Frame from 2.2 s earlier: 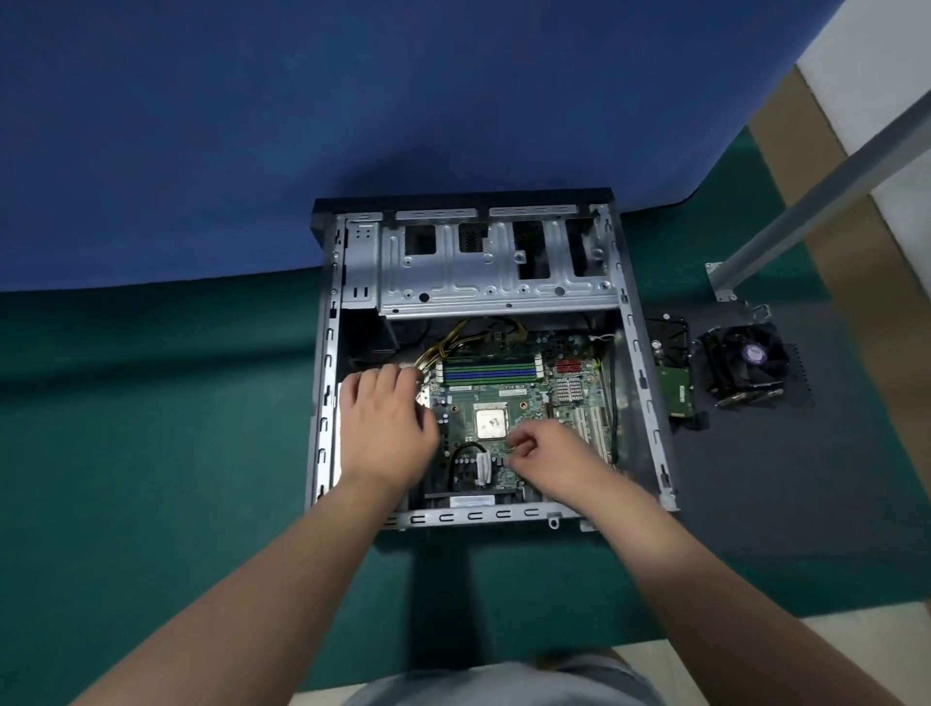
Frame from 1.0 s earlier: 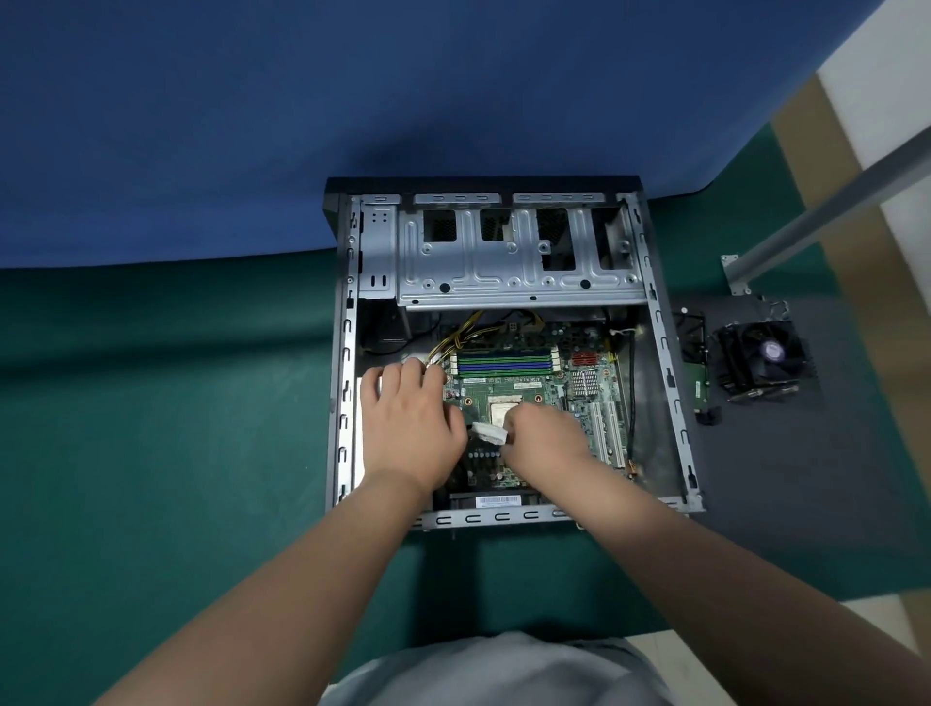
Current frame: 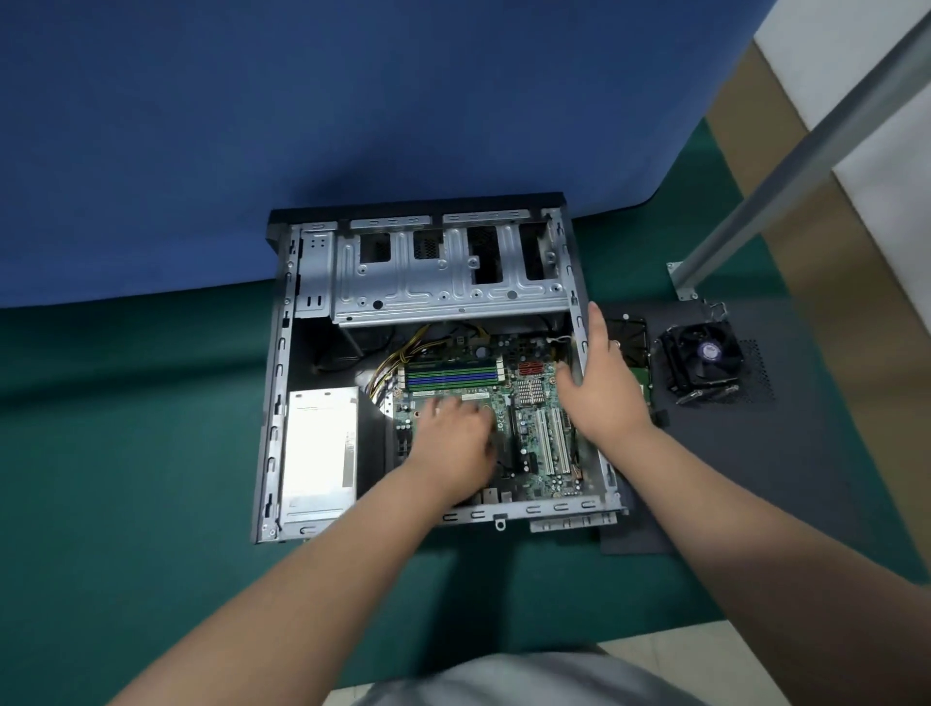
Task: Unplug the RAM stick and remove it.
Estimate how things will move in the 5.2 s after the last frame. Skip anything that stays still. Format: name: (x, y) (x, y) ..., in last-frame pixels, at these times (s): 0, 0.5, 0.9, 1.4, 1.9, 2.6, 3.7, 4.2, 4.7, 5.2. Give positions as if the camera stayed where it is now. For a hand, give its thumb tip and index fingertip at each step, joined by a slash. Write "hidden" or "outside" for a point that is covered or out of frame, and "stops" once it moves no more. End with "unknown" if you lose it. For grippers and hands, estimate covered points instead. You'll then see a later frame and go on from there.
left hand: (492, 442)/(487, 427) (503, 469)/(499, 452) (499, 478)/(495, 472) (518, 476)/(509, 482) (549, 464)/(552, 457) (574, 458)/(580, 458) (566, 460)/(569, 457) (524, 407)/(542, 395) (553, 362)/(552, 365) (554, 363)/(551, 369)
right hand: (561, 360)/(595, 297) (559, 366)/(595, 300) (558, 365)/(596, 299) (557, 364)/(595, 297) (557, 363)/(597, 297) (555, 362)/(600, 296) (566, 354)/(596, 298) (602, 309)/(587, 328) (600, 299)/(578, 341) (601, 297)/(577, 337)

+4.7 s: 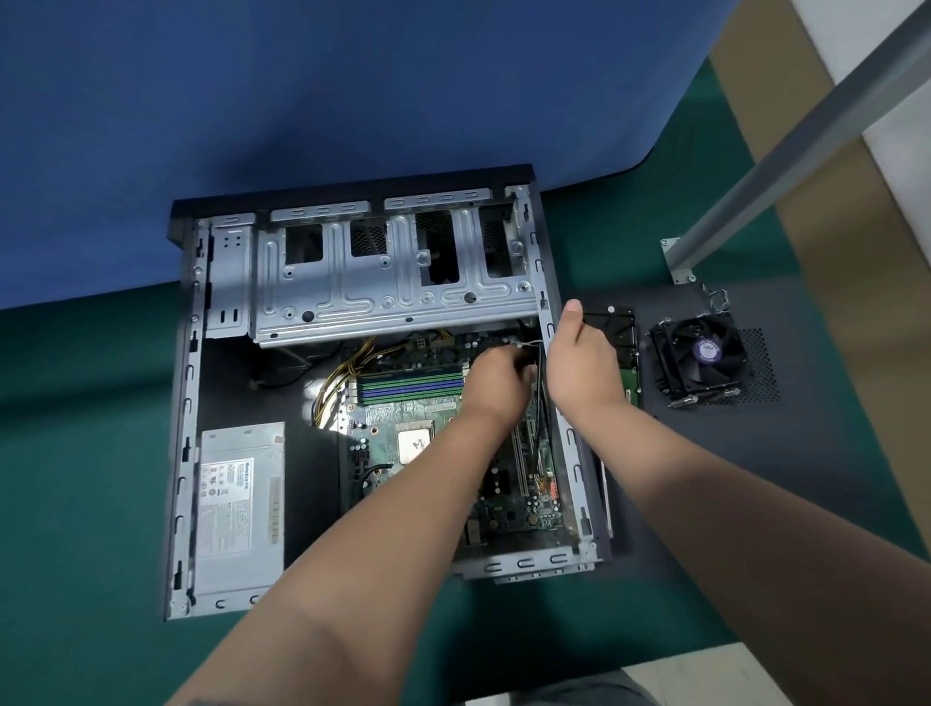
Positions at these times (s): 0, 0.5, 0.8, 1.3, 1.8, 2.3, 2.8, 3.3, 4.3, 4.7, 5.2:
left hand: (527, 367)/(527, 368) (528, 367)/(524, 376) (529, 365)/(523, 375) (528, 364)/(522, 376) (528, 370)/(526, 376) (504, 350)/(514, 335) (519, 344)/(525, 324) (518, 337)/(524, 315) (398, 370)/(416, 335) (323, 372)/(316, 322) (320, 375)/(316, 321)
right hand: (577, 298)/(553, 349) (578, 297)/(552, 341) (577, 298)/(551, 340) (578, 298)/(554, 338) (579, 298)/(554, 338) (579, 296)/(555, 342) (578, 297)/(553, 340) (579, 296)/(554, 339) (540, 321)/(544, 279) (458, 388)/(451, 364) (428, 357)/(409, 344)

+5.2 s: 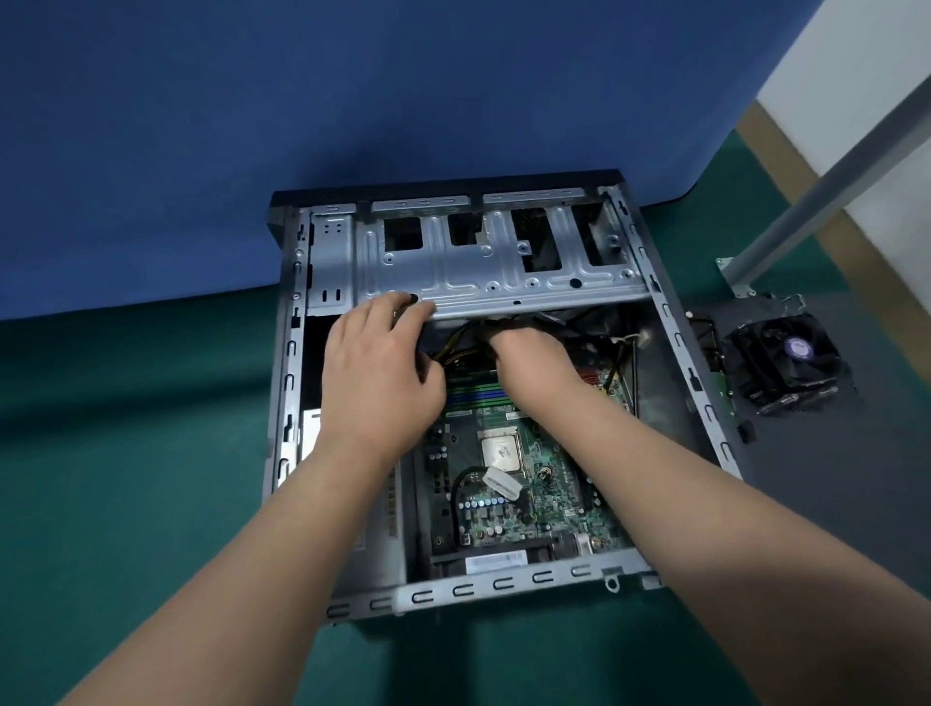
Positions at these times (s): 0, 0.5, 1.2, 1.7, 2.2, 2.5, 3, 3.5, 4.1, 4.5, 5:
yellow-black cable with small white plug: (449, 345) (449, 345) (449, 345) (449, 345) (462, 350) (469, 369) (434, 348) (428, 369) stops
left hand: (426, 359)/(422, 303) (423, 358)/(422, 302) (423, 358)/(420, 301) (423, 358)/(422, 301) (418, 363)/(413, 322) (453, 380)/(457, 342) (424, 349)/(428, 337) (417, 371)/(425, 291) stops
right hand: (513, 359)/(489, 347) (497, 345)/(469, 328) (498, 352)/(476, 332) (500, 353)/(478, 329) (491, 350)/(491, 346) (485, 372)/(487, 353) (529, 355)/(539, 358) (536, 348)/(511, 322) (533, 342)/(502, 319) (531, 345)/(512, 323) (557, 340)/(498, 313)

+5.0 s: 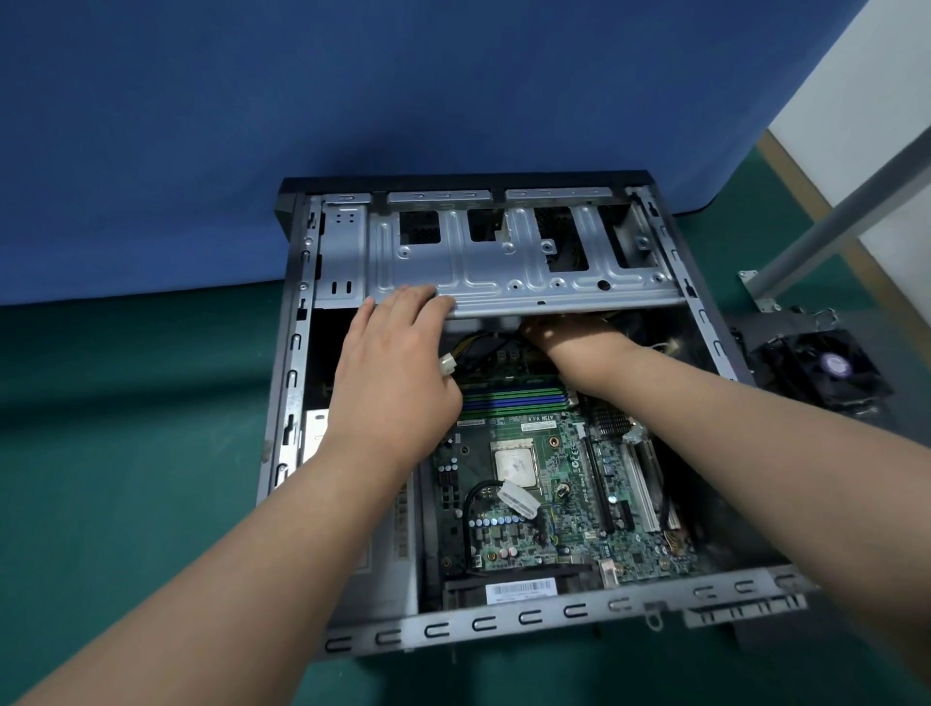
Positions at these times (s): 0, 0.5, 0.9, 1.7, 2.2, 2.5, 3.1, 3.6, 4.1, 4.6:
yellow-black cable with small white plug: (447, 364) (446, 365) (446, 366) (443, 366) (444, 366) (445, 365) (444, 366) (451, 382) (389, 344) (325, 305)
multicolored cable with wide white plug: (512, 338) (512, 338) (512, 338) (512, 338) (512, 338) (512, 338) (515, 329) (525, 347) (386, 287) (317, 226)
left hand: (436, 366)/(450, 285) (434, 368)/(448, 289) (432, 368)/(448, 289) (431, 368)/(447, 285) (435, 366)/(448, 285) (435, 367)/(448, 286) (434, 365)/(450, 286) (435, 387)/(449, 312) (382, 347)/(337, 354) (376, 327)/(296, 274)
right hand: (577, 348)/(514, 317) (546, 345)/(513, 318) (546, 342)/(523, 328) (567, 340)/(529, 321) (547, 363)/(545, 345) (550, 343)/(513, 308) (565, 345)/(522, 307) (554, 368)/(532, 337) (531, 403)/(505, 351) (495, 518)/(485, 478)

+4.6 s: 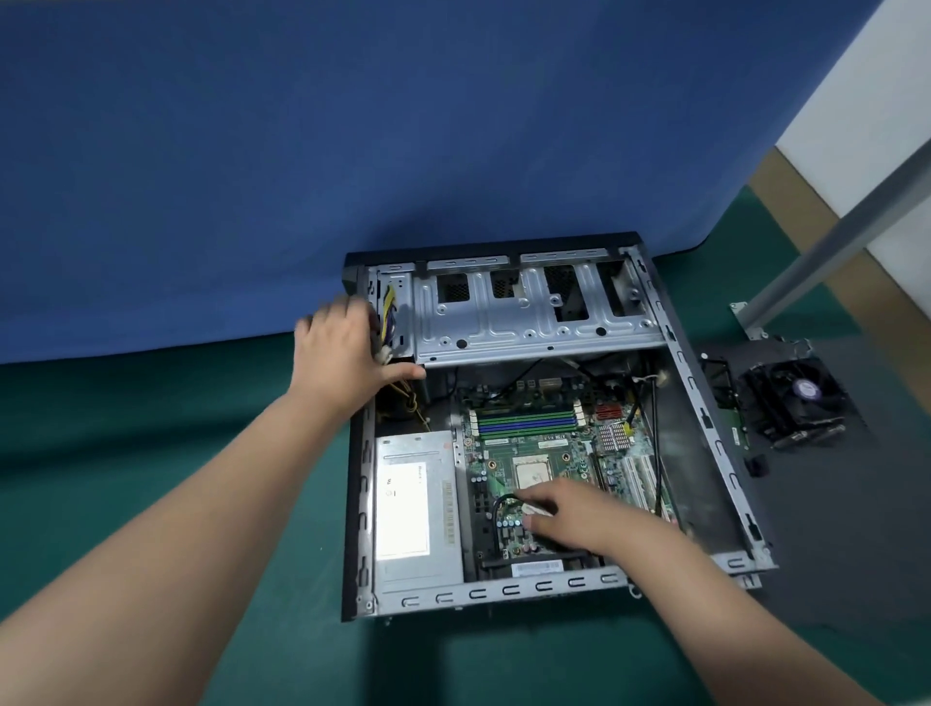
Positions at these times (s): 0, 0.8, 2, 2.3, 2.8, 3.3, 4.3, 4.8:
yellow-black cable with small white plug: (384, 354) hidden (405, 348) (422, 352) stops
left hand: (423, 371)/(364, 332) (400, 375)/(385, 328) (408, 374)/(379, 331) (411, 369)/(376, 312) (499, 407)/(482, 393) (464, 412)/(450, 417) (460, 414)/(454, 415) unknown
right hand: (518, 519)/(509, 487) (459, 406)/(473, 392) (538, 395)/(537, 396) (584, 398)/(581, 398) (578, 401)/(587, 404) (580, 404)/(583, 413) (542, 398)/(552, 395) (543, 400)/(549, 399)

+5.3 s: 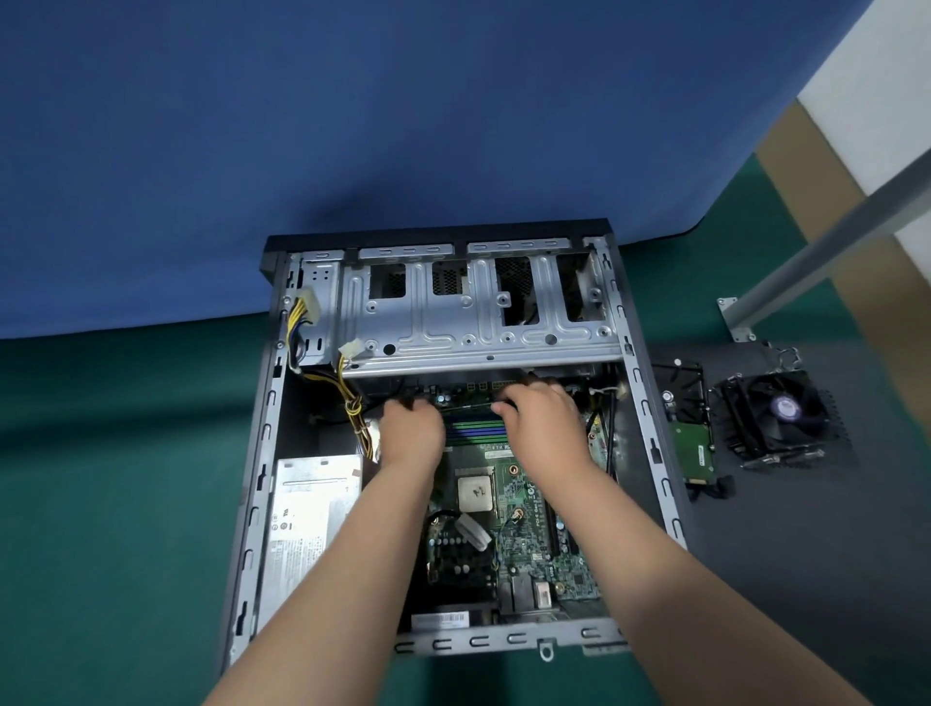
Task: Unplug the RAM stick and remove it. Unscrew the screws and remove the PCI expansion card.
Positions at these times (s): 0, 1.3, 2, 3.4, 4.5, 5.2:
green RAM stick: (468, 406) (660, 397) (666, 396) stops
left hand: (414, 404)/(400, 405) (419, 469)/(412, 407) (416, 463)/(409, 407) (583, 540)/(568, 487) (529, 543)/(552, 545) (536, 552)/(551, 555)
right hand: (497, 395)/(499, 393) (665, 447)/(671, 454) (695, 428)/(694, 421) (680, 529)/(667, 519) (617, 438)/(650, 364) (621, 440)/(657, 365)

